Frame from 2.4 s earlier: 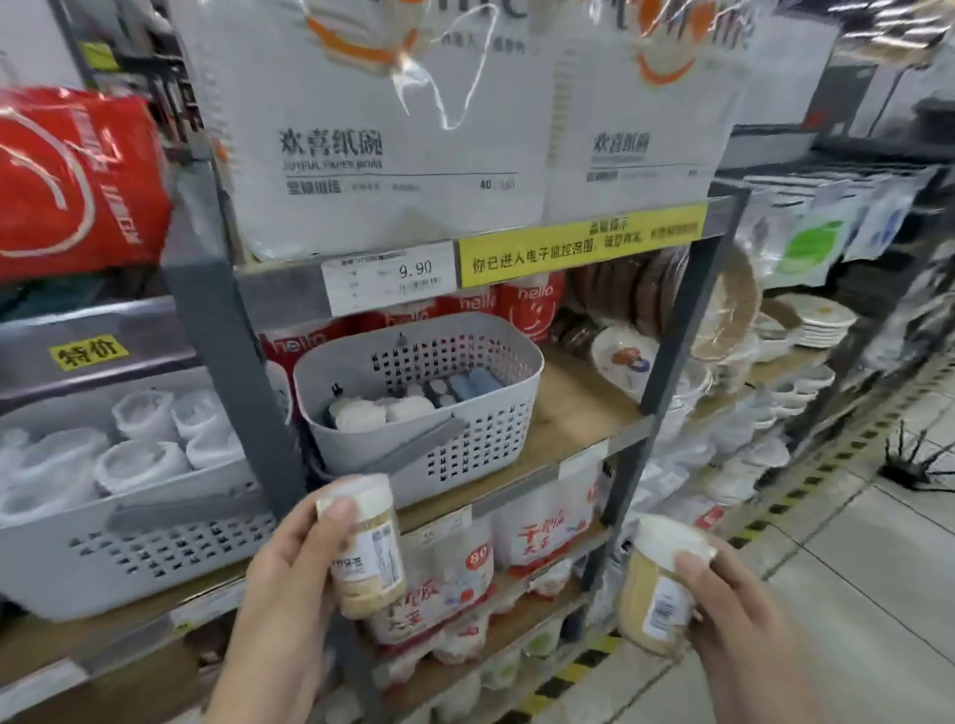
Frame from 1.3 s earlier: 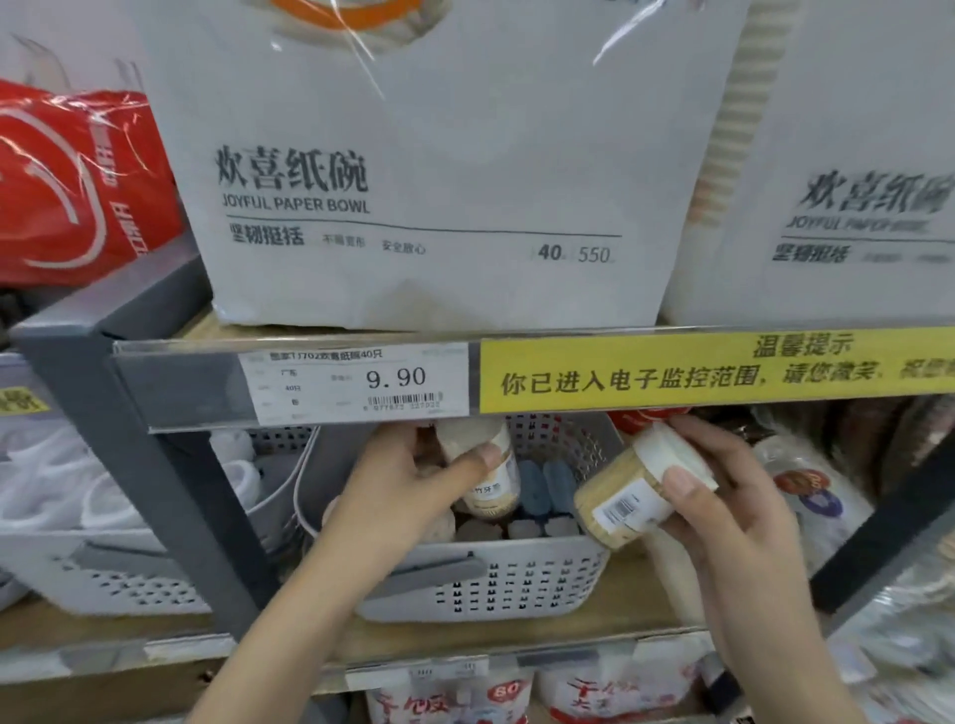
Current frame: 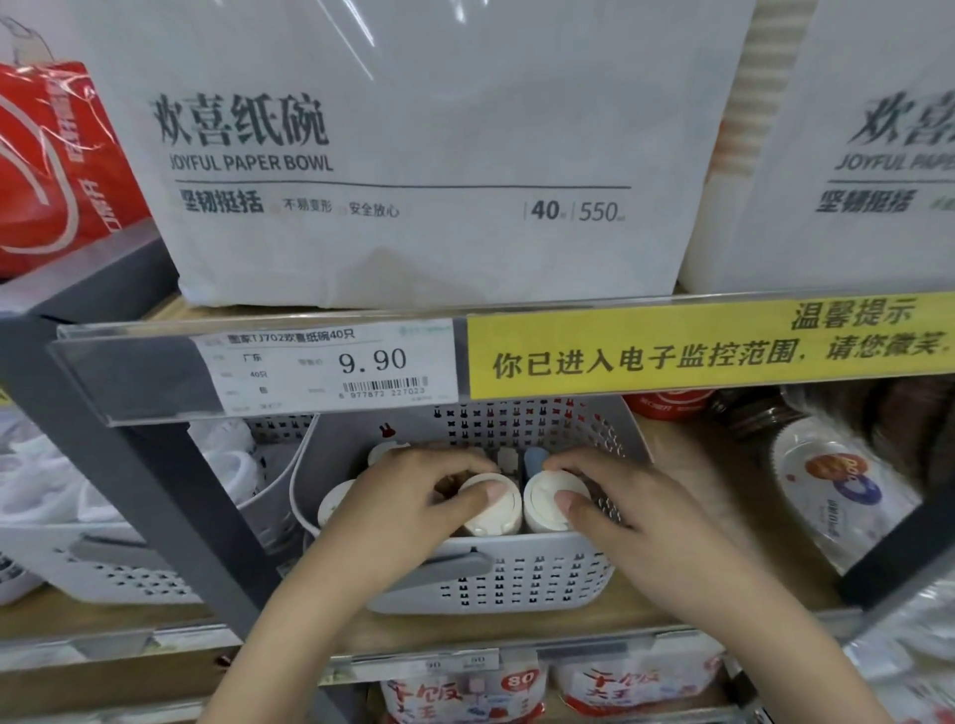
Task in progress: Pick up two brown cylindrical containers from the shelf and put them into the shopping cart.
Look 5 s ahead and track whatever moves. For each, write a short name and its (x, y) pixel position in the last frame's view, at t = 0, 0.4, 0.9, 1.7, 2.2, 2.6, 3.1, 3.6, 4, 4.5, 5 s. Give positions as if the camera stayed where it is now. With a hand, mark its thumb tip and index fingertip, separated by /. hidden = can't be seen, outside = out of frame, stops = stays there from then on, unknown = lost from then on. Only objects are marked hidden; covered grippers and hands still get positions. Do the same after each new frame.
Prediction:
left hand: (503, 482)/(512, 480) (495, 477)/(501, 463) (485, 471)/(488, 467) (471, 557)/(469, 506) outside unknown
right hand: (554, 486)/(531, 460) (541, 481)/(524, 453) (551, 479)/(526, 451) (587, 527)/(550, 473) outside unknown

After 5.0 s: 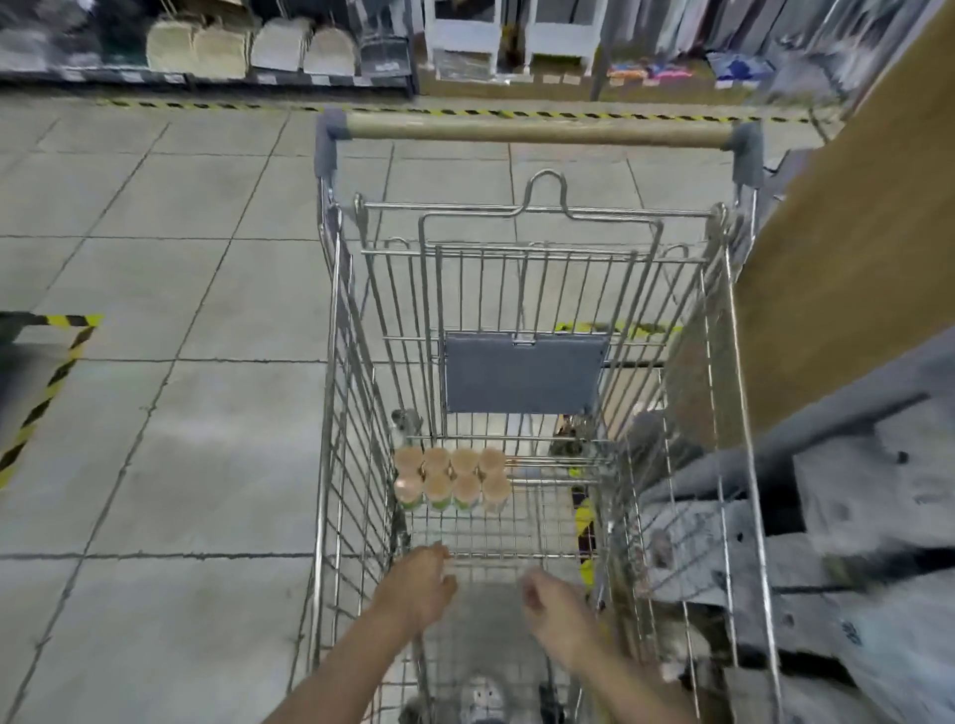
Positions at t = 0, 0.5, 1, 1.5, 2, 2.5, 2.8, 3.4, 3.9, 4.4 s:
clear brown toothpick jar: (466, 491) (466, 491) (469, 494) (480, 458) (397, 576) hidden hidden hidden hidden hidden
clear brown toothpick jar: (495, 491) (495, 491) (498, 493) (563, 475) (605, 608) hidden hidden hidden hidden hidden
left hand: (453, 573)/(451, 556) (475, 496)/(461, 469) (479, 500)/(459, 475) (500, 463)/(471, 445) (410, 603)/(404, 530) unknown
right hand: (523, 607)/(510, 602) (499, 510)/(511, 482) (489, 502)/(496, 474) (554, 486)/(570, 462) (609, 615)/(624, 549) unknown

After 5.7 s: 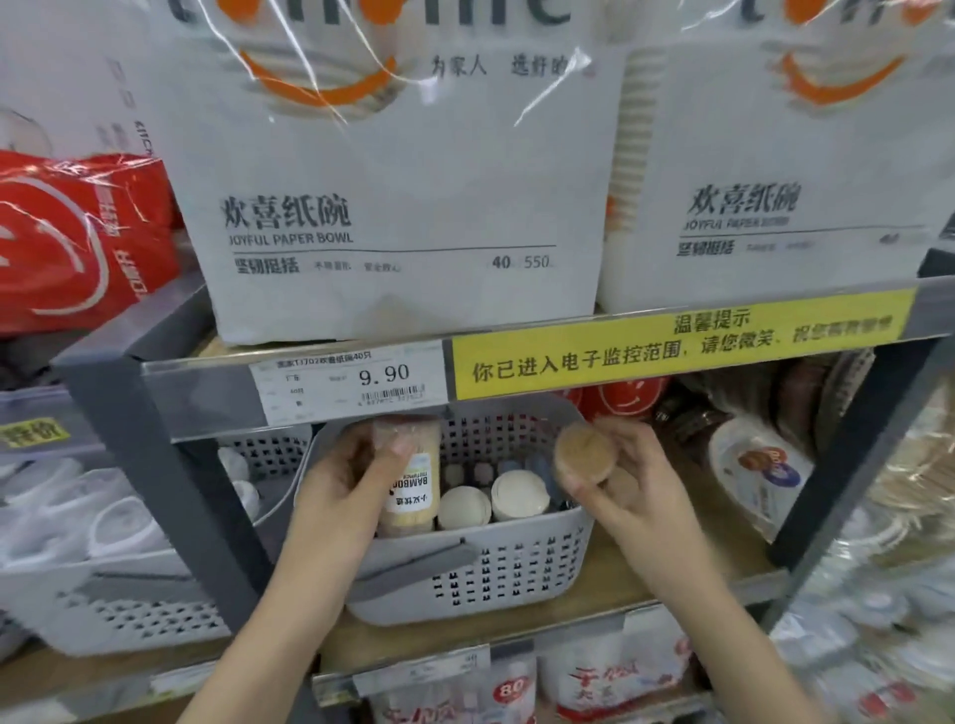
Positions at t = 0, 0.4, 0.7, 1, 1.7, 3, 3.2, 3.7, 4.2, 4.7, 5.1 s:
clear brown toothpick jar: (407, 475) (445, 449) (499, 439) (531, 437) (545, 444) (557, 456) (557, 456) hidden hidden hidden hidden
clear brown toothpick jar: (585, 460) (577, 473) (567, 486) (568, 483) (576, 488) (568, 493) (554, 502) hidden hidden hidden hidden
left hand: (411, 426)/(408, 421) (460, 409)/(440, 392) (508, 410)/(508, 395) (553, 426)/(547, 407) (543, 443)/(545, 440) (483, 517)/(492, 464) (304, 664)/(322, 587) unknown
right hand: (557, 480)/(588, 424) (554, 494)/(559, 438) (561, 493)/(548, 463) (567, 487)/(552, 439) (576, 491)/(571, 505) (577, 503)/(558, 477) (453, 574)/(438, 538) outside unknown

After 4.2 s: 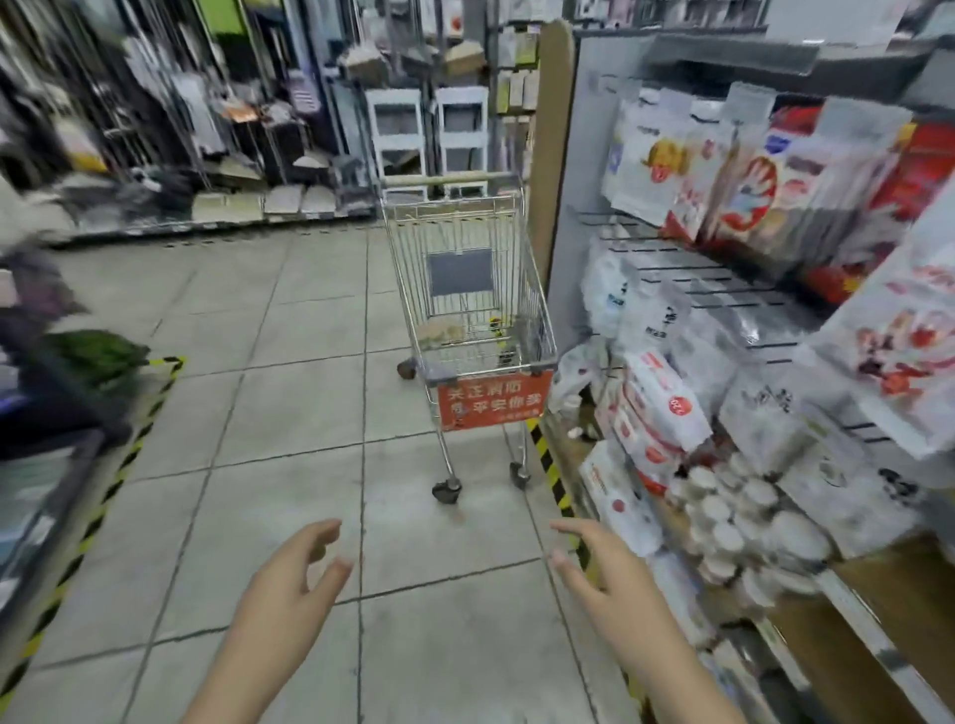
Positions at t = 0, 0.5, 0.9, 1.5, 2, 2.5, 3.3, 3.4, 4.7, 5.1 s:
clear brown toothpick jar: hidden (445, 329) (445, 329) (445, 329) (445, 329) (445, 329) (445, 329) (445, 329) (445, 344) (465, 316)
clear brown toothpick jar: hidden (457, 327) (457, 327) (457, 327) (457, 327) (457, 327) (457, 327) (457, 327) (468, 333) (475, 309)
left hand: (346, 559)/(346, 530) (368, 358)/(363, 346) (296, 294)/(295, 289) (376, 217)/(384, 214) (394, 218)/(402, 218) (422, 247)/(428, 252) (445, 306)/(441, 308) (444, 307)/(443, 312) (444, 326)/(453, 328) (459, 296)/(473, 293)
right hand: (550, 545)/(543, 518) (476, 355)/(470, 346) (397, 292)/(397, 290) (429, 267)/(430, 264) (425, 263)/(429, 266) (424, 283)/(424, 280) (451, 322)/(461, 324) (452, 323)/(465, 323) (460, 330)/(472, 333) (466, 307)/(478, 307)

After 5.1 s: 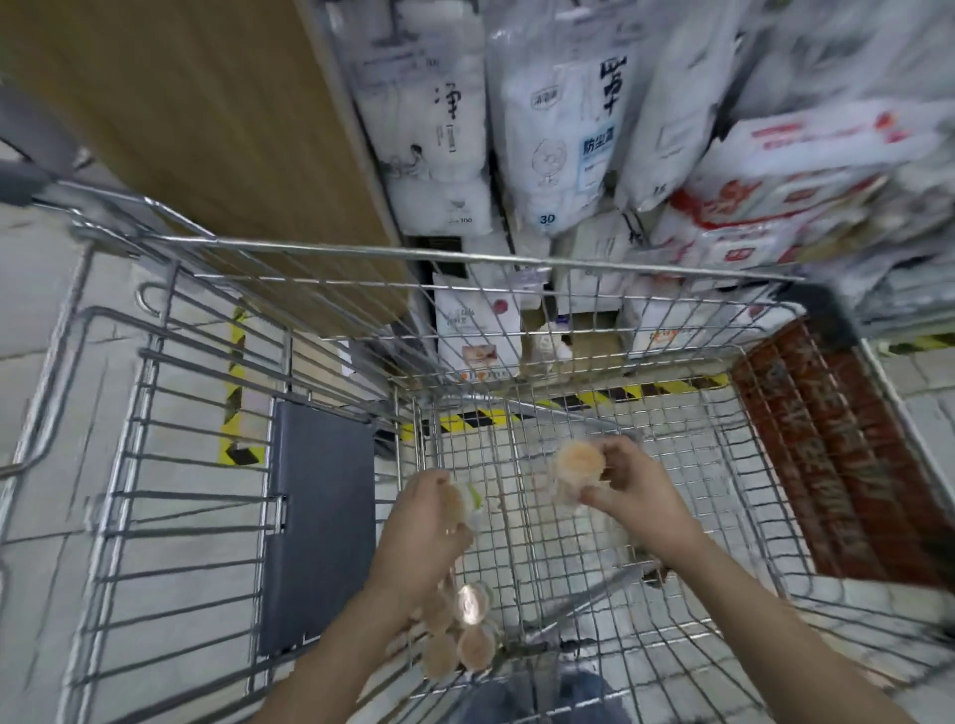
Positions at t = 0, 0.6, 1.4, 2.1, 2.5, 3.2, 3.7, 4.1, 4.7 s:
clear brown toothpick jar: (458, 506) (448, 519) hidden hidden outside outside outside outside outside
clear brown toothpick jar: (576, 469) outside hidden hidden hidden hidden hidden hidden outside
left hand: (467, 518)/(454, 472) outside/(453, 450) unknown

